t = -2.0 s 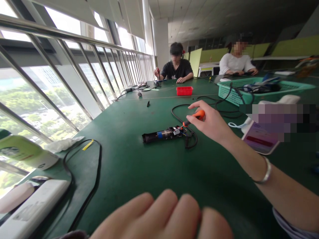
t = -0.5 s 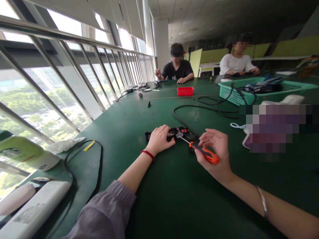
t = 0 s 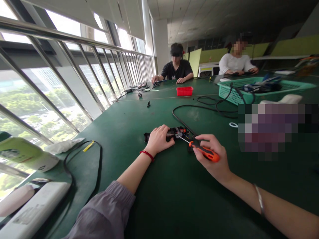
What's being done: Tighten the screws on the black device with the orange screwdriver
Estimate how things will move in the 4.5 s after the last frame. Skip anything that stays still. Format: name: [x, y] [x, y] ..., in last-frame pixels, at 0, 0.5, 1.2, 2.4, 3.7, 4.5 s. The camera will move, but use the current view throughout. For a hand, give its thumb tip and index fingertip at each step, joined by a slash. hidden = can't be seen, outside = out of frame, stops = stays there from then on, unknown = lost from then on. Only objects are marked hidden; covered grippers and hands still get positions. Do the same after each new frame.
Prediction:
orange and black screwdriver: [200, 149] [201, 150] [206, 147] [208, 145] [207, 140] [208, 142]
right hand: [194, 149]/[197, 139] [196, 151]/[196, 150] [203, 148]/[203, 148] [204, 145]/[206, 141] [206, 146]/[211, 135] [205, 145]/[214, 133]

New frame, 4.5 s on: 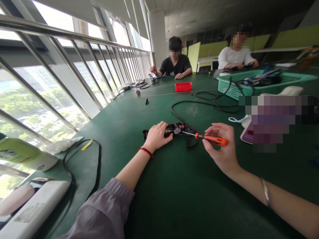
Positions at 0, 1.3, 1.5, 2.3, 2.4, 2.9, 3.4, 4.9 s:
orange and black screwdriver: [206, 137] [205, 141] [206, 140] [205, 137] [205, 140] [189, 157] [189, 161] [200, 136]
black corded device: [165, 131] [165, 131] [165, 131] [164, 131] [164, 131] [163, 131] [123, 136] [170, 139]
left hand: [171, 134]/[168, 130] [171, 134]/[168, 130] [171, 134]/[168, 129] [171, 134]/[168, 130] [171, 134]/[168, 130] [170, 133]/[166, 128] [131, 134]/[126, 129] [174, 144]/[176, 132]
right hand: [203, 141]/[212, 128] [202, 140]/[207, 129] [201, 138]/[203, 134] [202, 139]/[204, 130] [202, 140]/[205, 128] [193, 164]/[184, 159] [189, 167]/[181, 163] [195, 144]/[193, 133]

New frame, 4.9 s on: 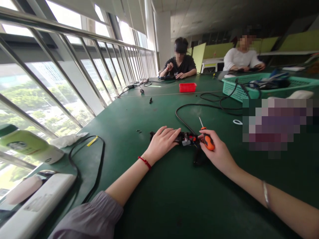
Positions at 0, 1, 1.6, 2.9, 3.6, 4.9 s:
orange and black screwdriver: [206, 137] [205, 138] [203, 139] [202, 141] [194, 140] [196, 141]
black corded device: [175, 138] [176, 132] [175, 131] [176, 132] [173, 131] [175, 129]
left hand: [180, 143]/[181, 131] [138, 138]/[144, 137] [175, 147]/[174, 147] [176, 144]/[177, 146] [176, 131]/[178, 130] [171, 142]/[170, 143]
right hand: [201, 144]/[199, 133] [199, 145]/[198, 134] [198, 145]/[197, 135] [198, 147]/[194, 140] [190, 145]/[186, 137] [193, 148]/[187, 141]

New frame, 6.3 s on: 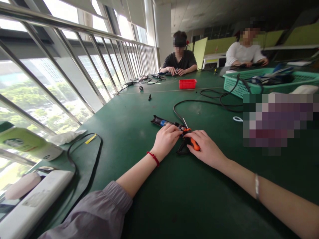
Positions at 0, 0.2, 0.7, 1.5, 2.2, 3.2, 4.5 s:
orange and black screwdriver: [191, 139] [192, 137] [210, 114] [194, 114] [190, 113] [193, 118] [190, 118]
left hand: [181, 134]/[182, 134] [179, 132]/[179, 128] [177, 133]/[171, 123] [177, 132]/[171, 123] [176, 132]/[171, 123] [173, 133]/[176, 128] [174, 132]/[175, 128]
right hand: [189, 145]/[185, 138] [189, 143]/[186, 134] [206, 108]/[209, 115] [191, 107]/[194, 115] [187, 108]/[191, 111] [186, 115]/[188, 111] [185, 118]/[188, 120]

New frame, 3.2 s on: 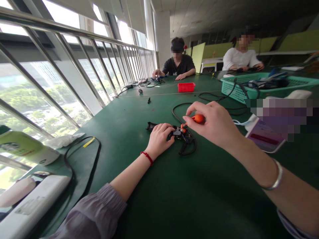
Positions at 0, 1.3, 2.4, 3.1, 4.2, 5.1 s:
orange and black screwdriver: [192, 121] [189, 122] [189, 126] [190, 123] [199, 143] [199, 144]
left hand: [173, 136]/[175, 132] [173, 136]/[175, 131] [174, 135]/[175, 131] [174, 135]/[171, 125] [166, 133]/[167, 123] [167, 133]/[167, 123]
right hand: [185, 118]/[187, 115] [184, 122]/[187, 124] [183, 126]/[186, 126] [187, 122]/[188, 117] [202, 147]/[200, 142] [205, 146]/[205, 141]

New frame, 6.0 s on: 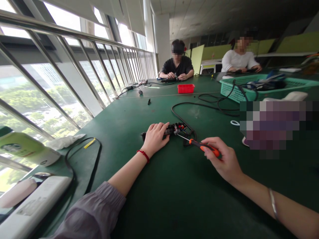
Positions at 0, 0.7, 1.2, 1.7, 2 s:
right hand: [203, 149]/[203, 144] [203, 149]/[204, 141] [200, 151]/[199, 144] [209, 145]/[203, 136] [206, 147]/[208, 134]

